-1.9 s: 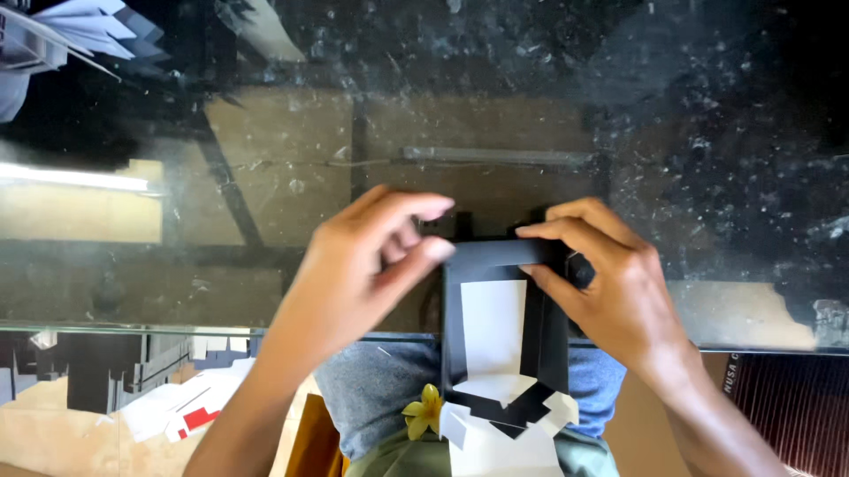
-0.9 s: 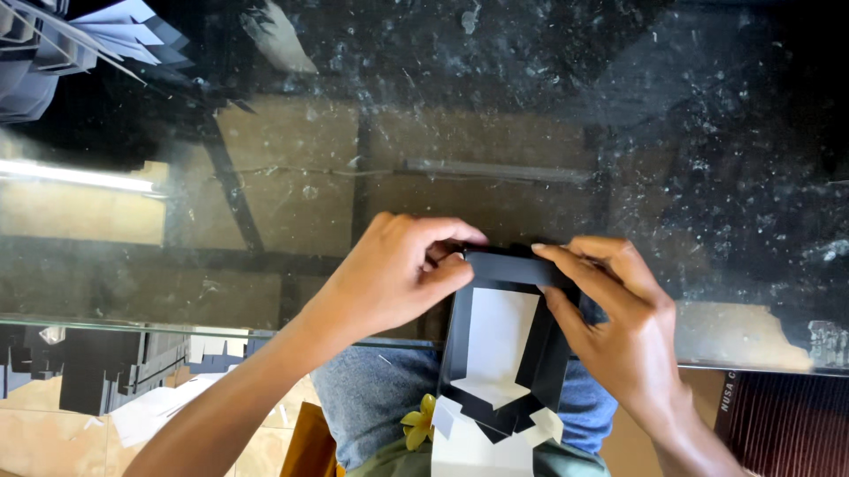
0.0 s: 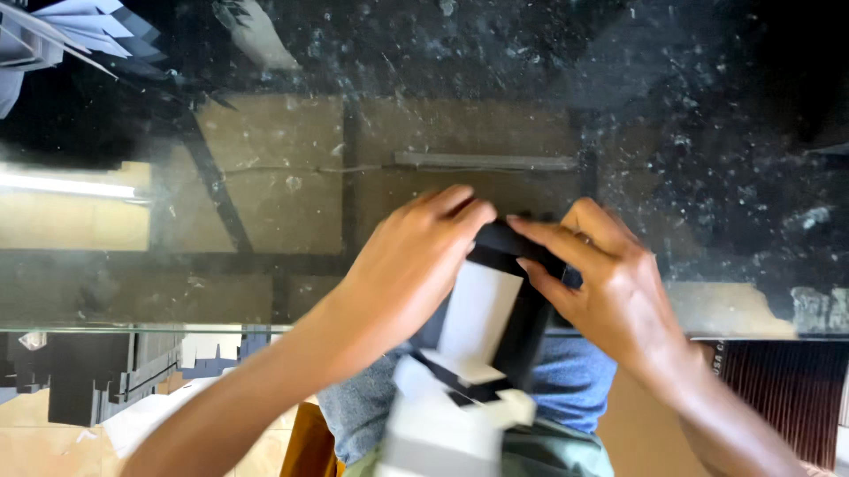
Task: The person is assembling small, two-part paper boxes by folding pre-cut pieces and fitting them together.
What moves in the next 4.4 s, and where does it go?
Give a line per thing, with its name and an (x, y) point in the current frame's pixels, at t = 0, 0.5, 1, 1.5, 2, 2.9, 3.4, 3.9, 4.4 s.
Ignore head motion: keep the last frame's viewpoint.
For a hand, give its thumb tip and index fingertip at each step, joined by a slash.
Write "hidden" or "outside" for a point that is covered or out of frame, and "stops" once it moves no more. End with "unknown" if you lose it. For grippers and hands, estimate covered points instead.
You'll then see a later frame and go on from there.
black paper box with white inside: (484, 315) (484, 249) (483, 234) stops
left hand: (461, 242)/(487, 227) (540, 213)/(541, 193) (443, 285)/(454, 293) (501, 278)/(489, 269) (502, 295)/(488, 262) (495, 295)/(488, 265) (486, 268)/(506, 265) (505, 278)/(515, 273) (507, 272)/(521, 256)
right hand: (527, 265)/(516, 215) (556, 310)/(525, 266) (521, 309)/(528, 272) (520, 305)/(524, 257) (518, 294)/(519, 262) (520, 295)/(512, 249) (520, 299)/(523, 257) (522, 299)/(517, 250) (526, 300)/(525, 240)

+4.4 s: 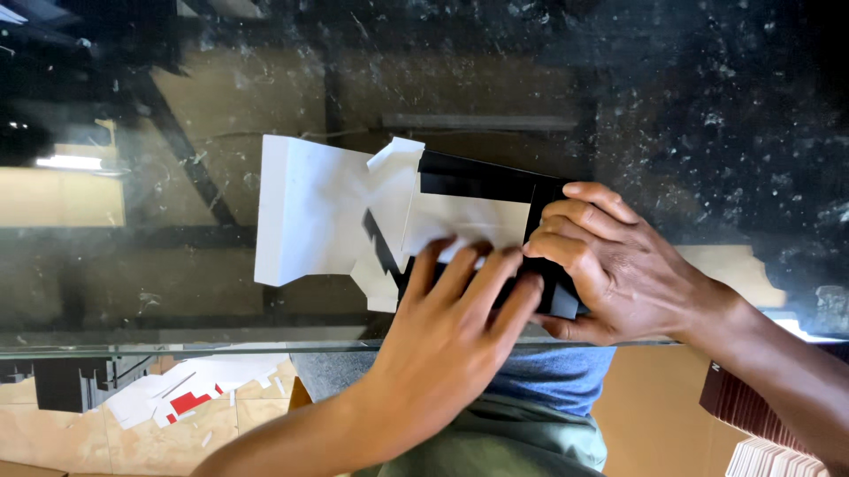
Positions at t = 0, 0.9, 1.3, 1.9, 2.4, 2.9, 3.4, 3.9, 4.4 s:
black paper box with white inside: (483, 236) (527, 257) (525, 266) (516, 268) (507, 267) (502, 272) (502, 285) (504, 292) (506, 298)
left hand: (510, 290)/(526, 272) (506, 373)/(504, 350) (461, 164)/(470, 184) (489, 172)/(514, 148) (470, 182)/(480, 194) (487, 191)/(477, 154) (427, 205)/(462, 188) (461, 206)/(466, 173) (433, 212)/(419, 214)
right hand: (530, 310)/(530, 243) (603, 324)/(628, 245) (564, 178)/(575, 176) (549, 195)/(552, 181) (581, 169)/(561, 125) (532, 187)/(522, 176) (519, 199)/(507, 184) (519, 202)/(549, 166) (562, 185)/(537, 185)

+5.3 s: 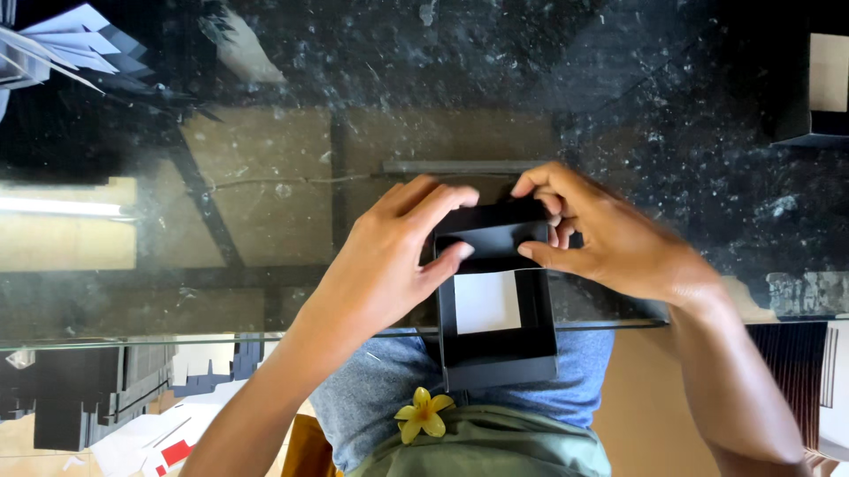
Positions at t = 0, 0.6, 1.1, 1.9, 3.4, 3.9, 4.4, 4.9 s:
black paper box with white inside: (495, 297) (500, 303) (502, 303) (512, 299) (519, 289) stops
left hand: (461, 247)/(471, 212) (467, 231)/(480, 214) (480, 251)/(476, 219) (460, 266)/(456, 228) (459, 231)/(461, 214) (480, 241)/(470, 207) (484, 237)/(480, 217) (485, 237)/(479, 220)
right hand: (525, 251)/(515, 202) (518, 248)/(512, 213) (512, 246)/(506, 216) (488, 250)/(461, 212) (506, 238)/(478, 196) (504, 238)/(477, 197) (579, 220)/(548, 195) (572, 222)/(541, 206)

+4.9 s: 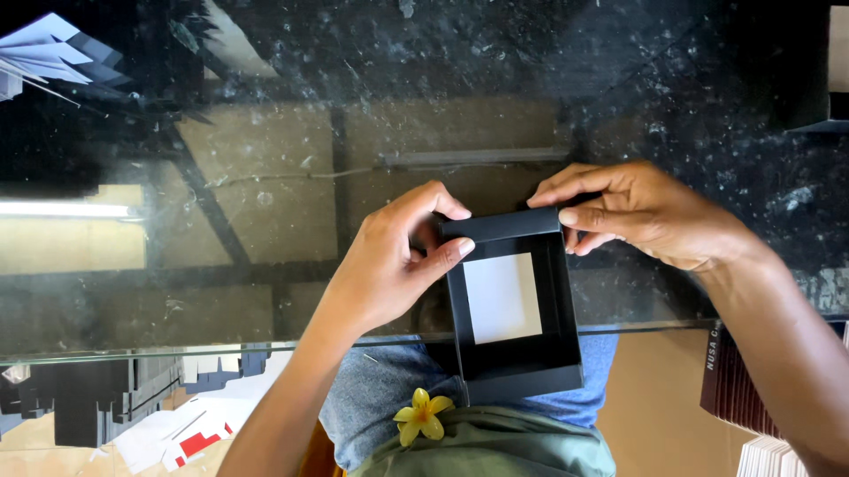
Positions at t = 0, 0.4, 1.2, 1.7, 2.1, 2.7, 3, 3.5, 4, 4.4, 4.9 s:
black paper box with white inside: (509, 302) (508, 302) (506, 304) (507, 305) (505, 306) (534, 276) (548, 268) (537, 238) (543, 231) (538, 229) (538, 225)
left hand: (469, 245)/(462, 226) (467, 245)/(461, 225) (467, 247)/(461, 226) (469, 247)/(462, 228) (468, 246)/(461, 230) (423, 285)/(461, 270) (468, 292)/(483, 300) (477, 314)/(526, 275) (474, 295)/(533, 258) (479, 324)/(516, 266) (482, 317)/(525, 258)
right hand: (563, 224)/(531, 207) (562, 222)/(532, 210) (563, 228)/(533, 212) (562, 224)/(535, 216) (592, 212)/(568, 186) (502, 208)/(480, 207) (497, 213)/(491, 224) (553, 238)/(530, 204) (487, 338)/(488, 294) (600, 308)/(615, 263) (621, 255)/(593, 250)

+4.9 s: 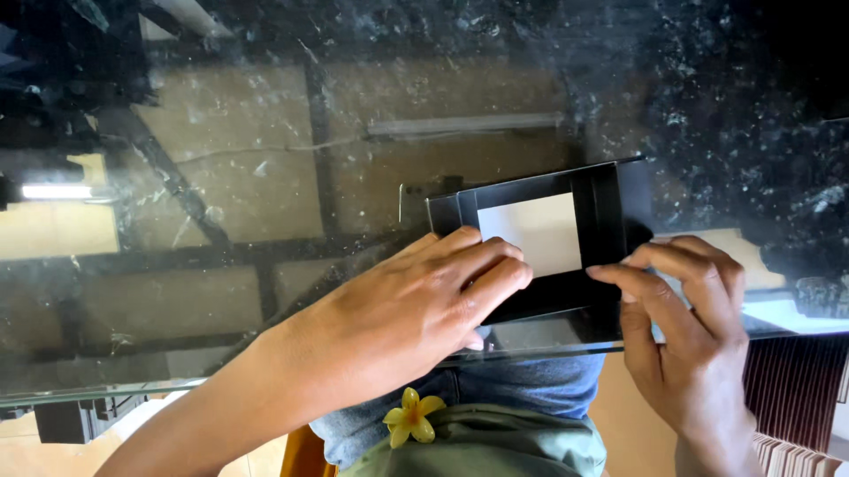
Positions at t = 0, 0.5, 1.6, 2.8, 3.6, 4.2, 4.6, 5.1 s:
black paper box with white inside: (537, 241) (540, 252) (474, 267) (464, 256) (472, 259) stops
left hand: (473, 348)/(523, 287) (470, 364)/(542, 301) (449, 330)/(451, 324) (455, 304)/(458, 313) (468, 310)/(474, 316) (477, 308)/(478, 312) (474, 316)/(486, 319) (484, 324)/(482, 331)
right hand: (632, 276)/(600, 269) (485, 398)/(506, 351) (516, 375)/(502, 309) (511, 380)/(511, 313) (519, 381)/(535, 336) (524, 381)/(536, 334) (520, 379)/(539, 338) (519, 378)/(510, 292)

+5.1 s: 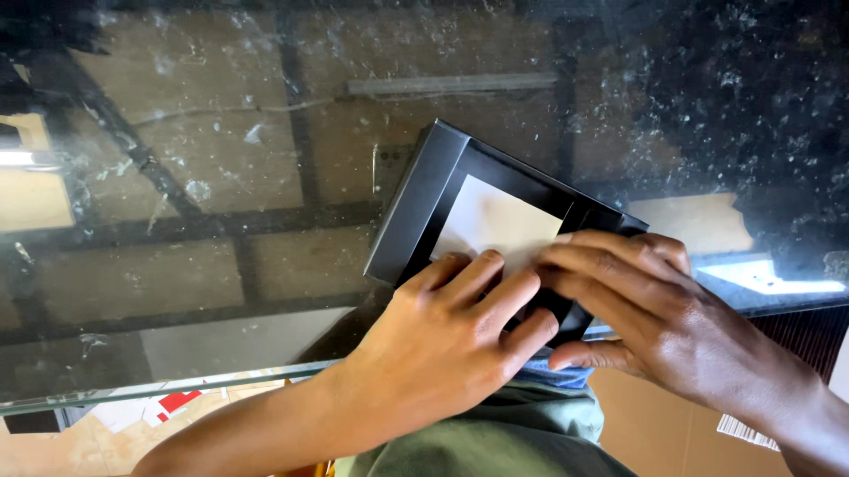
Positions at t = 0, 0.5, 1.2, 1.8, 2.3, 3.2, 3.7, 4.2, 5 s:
black paper box with white inside: (504, 236) (504, 232) (509, 244) (560, 257) outside outside outside outside outside
left hand: (521, 311)/(520, 319) (540, 318)/(534, 287) (509, 315)/(520, 323) (493, 334)/(548, 302) (369, 317)/(383, 301) (491, 338)/(506, 291) outside outside outside
right hand: (551, 364)/(544, 273) (547, 354)/(553, 247) (548, 350)/(622, 233) (573, 358)/(687, 236) outside outside outside outside outside

